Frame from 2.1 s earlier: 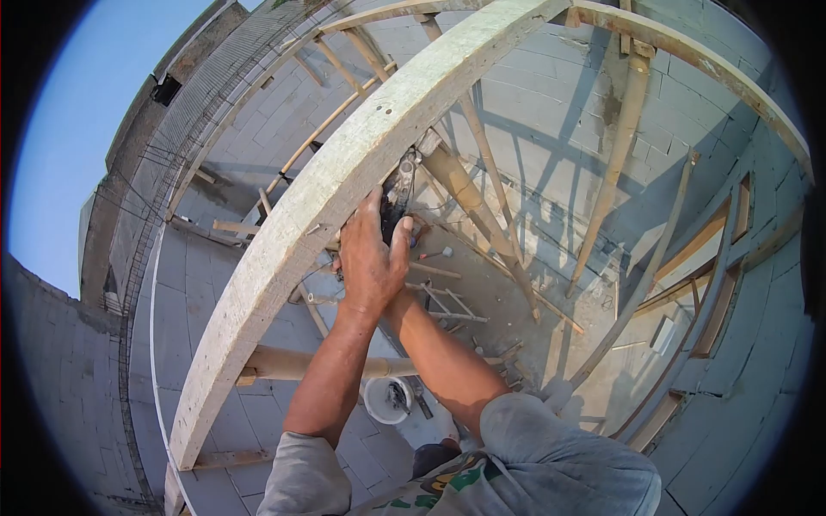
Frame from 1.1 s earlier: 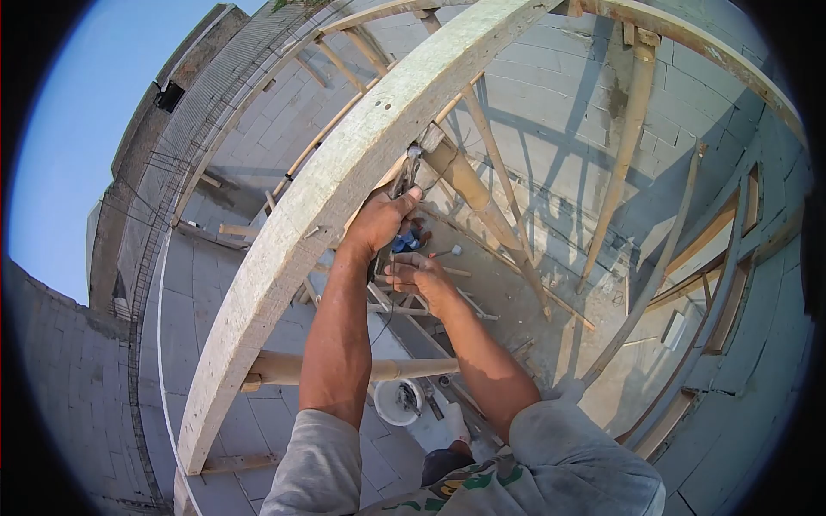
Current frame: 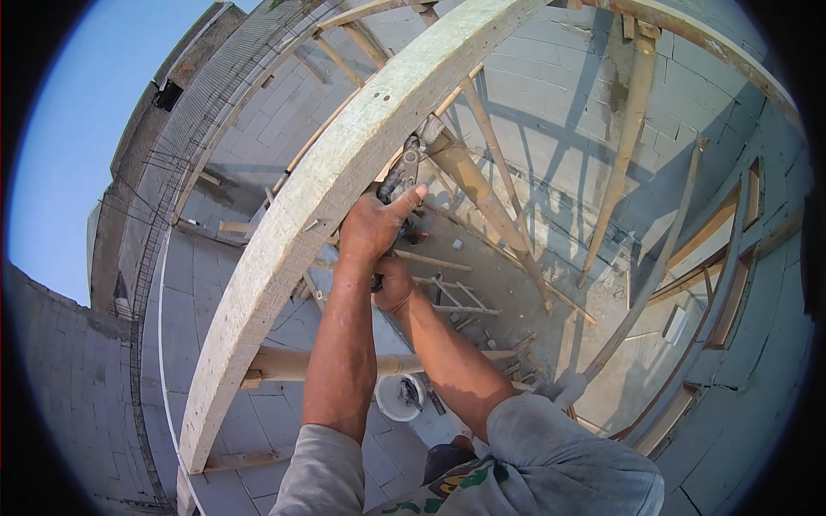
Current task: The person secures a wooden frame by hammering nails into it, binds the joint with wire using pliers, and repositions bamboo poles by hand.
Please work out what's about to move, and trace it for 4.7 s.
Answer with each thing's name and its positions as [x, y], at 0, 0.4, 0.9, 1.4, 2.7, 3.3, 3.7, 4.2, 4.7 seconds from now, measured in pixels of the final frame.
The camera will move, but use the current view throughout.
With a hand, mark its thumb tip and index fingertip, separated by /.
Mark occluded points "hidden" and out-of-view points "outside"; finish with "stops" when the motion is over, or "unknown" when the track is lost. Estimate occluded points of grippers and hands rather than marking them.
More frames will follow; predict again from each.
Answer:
metal pincer pliers with wrapped handles: [398, 188] [403, 188] [406, 185] [400, 179] [411, 212] [414, 193] [413, 190] [412, 219] [409, 218]
left hand: [422, 192]/[381, 183] [421, 193]/[405, 205] [428, 182]/[419, 212] [419, 178]/[381, 174] [417, 197]/[441, 198] [430, 195]/[407, 199] [449, 205]/[393, 203] [421, 197]/[447, 196] [417, 193]/[440, 203]
right hand: [363, 259]/[361, 254] [390, 264]/[367, 250] [370, 270]/[381, 250] [351, 245]/[346, 241] [398, 277]/[376, 279] [377, 267]/[390, 248] [387, 256]/[383, 253] [392, 260]/[379, 270] [390, 260]/[380, 274]

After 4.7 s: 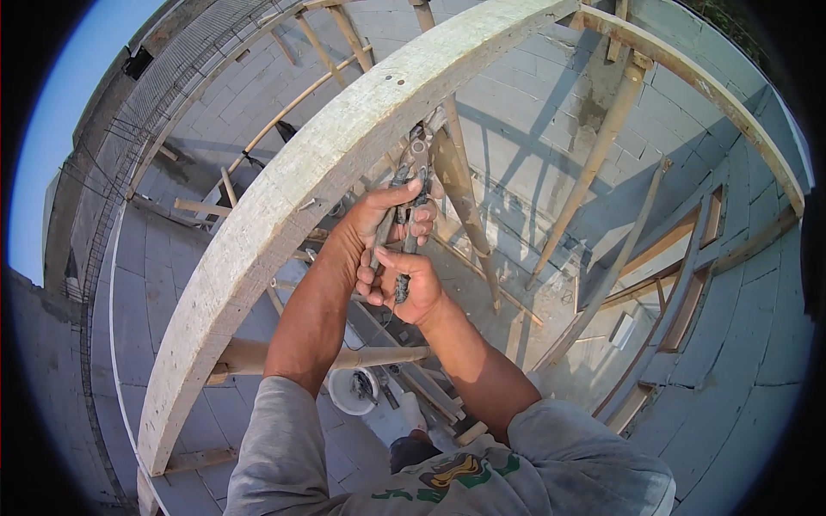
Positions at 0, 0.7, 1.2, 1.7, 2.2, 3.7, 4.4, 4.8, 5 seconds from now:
metal pincer pliers with wrapped handles: [408, 206] [395, 202] [408, 171] [407, 175] [408, 212] [422, 178] [441, 243] [447, 330] [451, 354]
left hand: [421, 183]/[439, 195] [424, 192]/[413, 196] [421, 181]/[387, 168] [434, 198]/[382, 176] [434, 193]/[434, 197] [456, 190]/[407, 167] [433, 196]/[430, 198] [421, 272]/[437, 284] [421, 302]/[436, 317]
right hand: [383, 249]/[370, 262] [354, 257]/[356, 251] [367, 238]/[365, 233] [368, 234]/[354, 229] [384, 259]/[370, 254] [407, 257]/[420, 248] [437, 286]/[434, 265] [458, 368]/[461, 339] [469, 391]/[470, 371]

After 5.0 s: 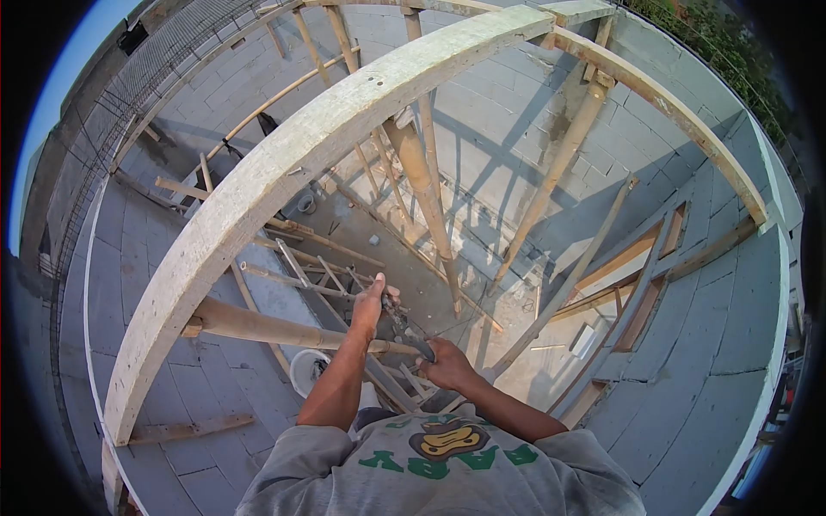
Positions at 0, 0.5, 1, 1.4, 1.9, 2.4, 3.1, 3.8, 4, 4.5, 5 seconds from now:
metal pincer pliers with wrapped handles: [405, 325] [415, 362] [422, 285] [451, 255] [452, 208] [417, 190] [391, 166] [427, 292] [427, 351] [462, 338] [456, 351]
thin dark tie wire: hidden hidden [399, 345] [421, 318] [301, 248] [270, 142] [275, 146] [276, 145] [277, 144] [277, 138] [308, 127]
left hand: [381, 276]/[394, 292] [381, 290]/[387, 315] [404, 268]/[416, 290] [414, 282]/[434, 291] [337, 223]/[331, 201] [296, 133]/[286, 122] [295, 134]/[286, 121] [296, 134]/[285, 122] [294, 135]/[282, 121] [293, 138]/[281, 125] [298, 139]/[285, 128]
right hand: [421, 361]/[423, 343] [457, 374]/[458, 368] [450, 342]/[445, 340] [445, 310]/[448, 283] [434, 248]/[429, 239] [405, 207]/[392, 200] [378, 190]/[390, 183] [417, 308]/[417, 315] [427, 374]/[431, 375] [461, 361]/[463, 358] [452, 365]/[454, 365]

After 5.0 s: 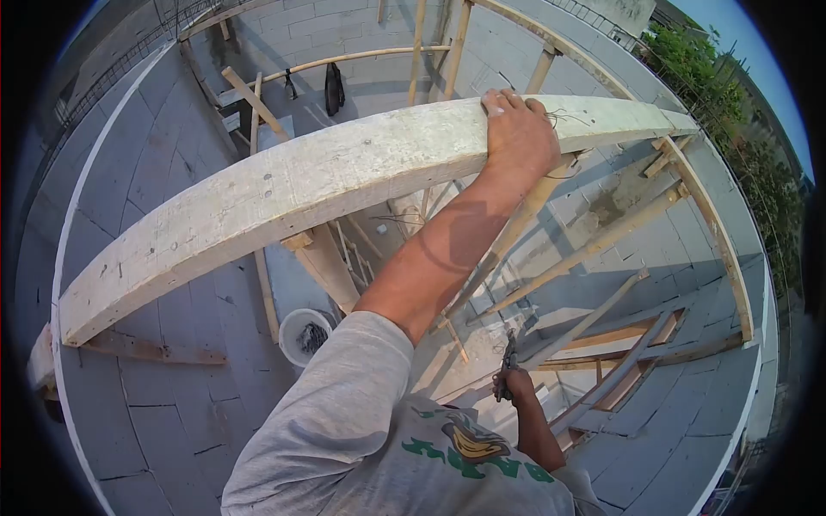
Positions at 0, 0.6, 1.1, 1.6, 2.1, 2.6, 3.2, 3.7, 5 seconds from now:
metal pincer pliers with wrapped handles: [507, 361] [420, 423] [419, 434] [430, 457] [428, 458] [420, 438] [394, 436] [365, 406] [406, 436]
thin dark tie wire: [552, 119] hidden hidden [521, 279] [295, 308] [260, 360] [279, 343] [234, 339] [263, 369]
left hand: [542, 122]/[521, 102] [545, 129]/[534, 108] [544, 134]/[534, 109] [537, 235]/[553, 227] [325, 296]/[358, 282] [261, 346]/[292, 356] [291, 337]/[299, 344] [233, 322]/[257, 344] [280, 359]/[288, 374]
right hand: [500, 373]/[500, 374] [402, 436]/[403, 440] [398, 451]/[402, 452] [414, 463]/[413, 465] [417, 471]/[419, 468] [413, 452]/[416, 450] [390, 452]/[392, 452] [367, 422]/[370, 423] [401, 448]/[403, 449]

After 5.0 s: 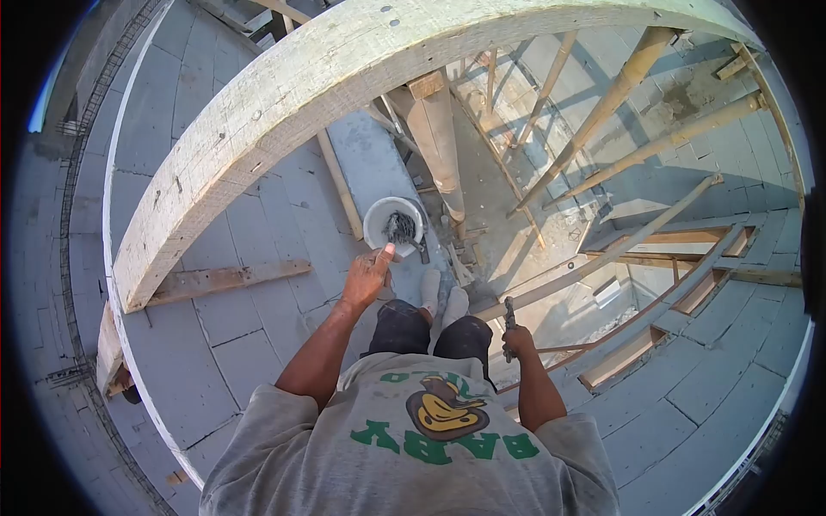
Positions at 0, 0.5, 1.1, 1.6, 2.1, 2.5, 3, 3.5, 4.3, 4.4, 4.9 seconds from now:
metal pincer pliers with wrapped handles: [510, 322] [469, 268] [401, 227] [393, 231] [402, 235] [387, 215] [382, 205] [382, 207] [370, 182] [363, 178] [351, 178]
white plastic bucket of nails: [394, 227] [394, 227] [394, 227] [393, 227] [398, 230] [379, 210] [372, 205] [373, 205] [362, 186] [355, 182] [341, 184]
curved metal sickle: [423, 241] [423, 241] [423, 241] [423, 241] [423, 241] [423, 241] [423, 220] [420, 206] [391, 127] [387, 122] [360, 135]
thin dark tie wire: [368, 262] [349, 237] [334, 205] [345, 226] hidden hidden hidden hidden hidden hidden hidden
left hand: [389, 245]/[396, 263] [365, 224]/[365, 236] [345, 201]/[345, 208] [353, 219]/[353, 228] [369, 235]/[375, 243] [360, 223]/[362, 225] [354, 218]/[355, 221] [354, 219]/[356, 222] [350, 203]/[351, 205] [346, 199]/[348, 201] [334, 199]/[336, 203]
right hand: [505, 336]/[505, 337] [478, 286]/[484, 285] [409, 241]/[413, 235] [408, 231]/[411, 219] [416, 233]/[422, 231] [399, 204]/[400, 206] [418, 250]/[429, 248] [424, 227]/[432, 226] [398, 157]/[408, 156] [394, 153]/[402, 154] [367, 152]/[376, 154]

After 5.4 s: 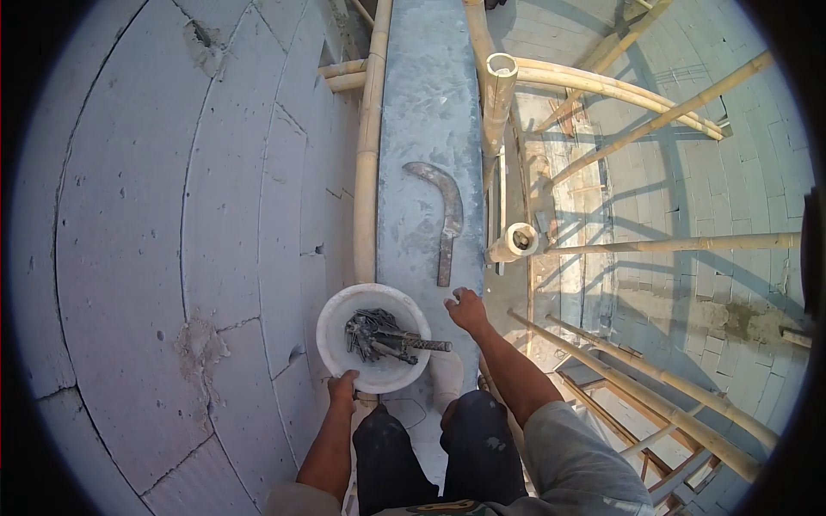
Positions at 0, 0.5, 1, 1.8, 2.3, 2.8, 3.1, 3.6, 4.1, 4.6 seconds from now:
metal pincer pliers with wrapped handles: [400, 344] [406, 288] [420, 141] [430, 143] stops
white plastic bucket of nails: [373, 338] [379, 282] [395, 130] [409, 126] stops
curved metal sickle: [450, 206] [450, 206] [450, 206] [450, 206] [460, 206] [468, 205] [451, 222] [516, 220] [563, 343] [534, 402]
thin dark tie wire: [381, 404] hidden hidden [340, 186] [372, 187] [415, 177] [424, 197] [474, 152] [500, 141] [563, 80]
left hand: [356, 371]/[352, 370] [356, 315]/[353, 320] [367, 155]/[361, 165] [339, 141]/[346, 166] [359, 125]/[370, 157] [417, 126]/[416, 158] [426, 140]/[424, 173] [475, 85]/[471, 124] [519, 102]/[506, 140] [588, 84]/[563, 125]
right hand: [448, 302]/[459, 296] [530, 398]/[536, 406] [528, 362]/[527, 370] [456, 284]/[463, 290] [435, 268]/[445, 270] [457, 259]/[457, 263] [438, 272]/[435, 270] [485, 285]/[483, 291] [502, 398]/[492, 410] [456, 431]/[442, 447]

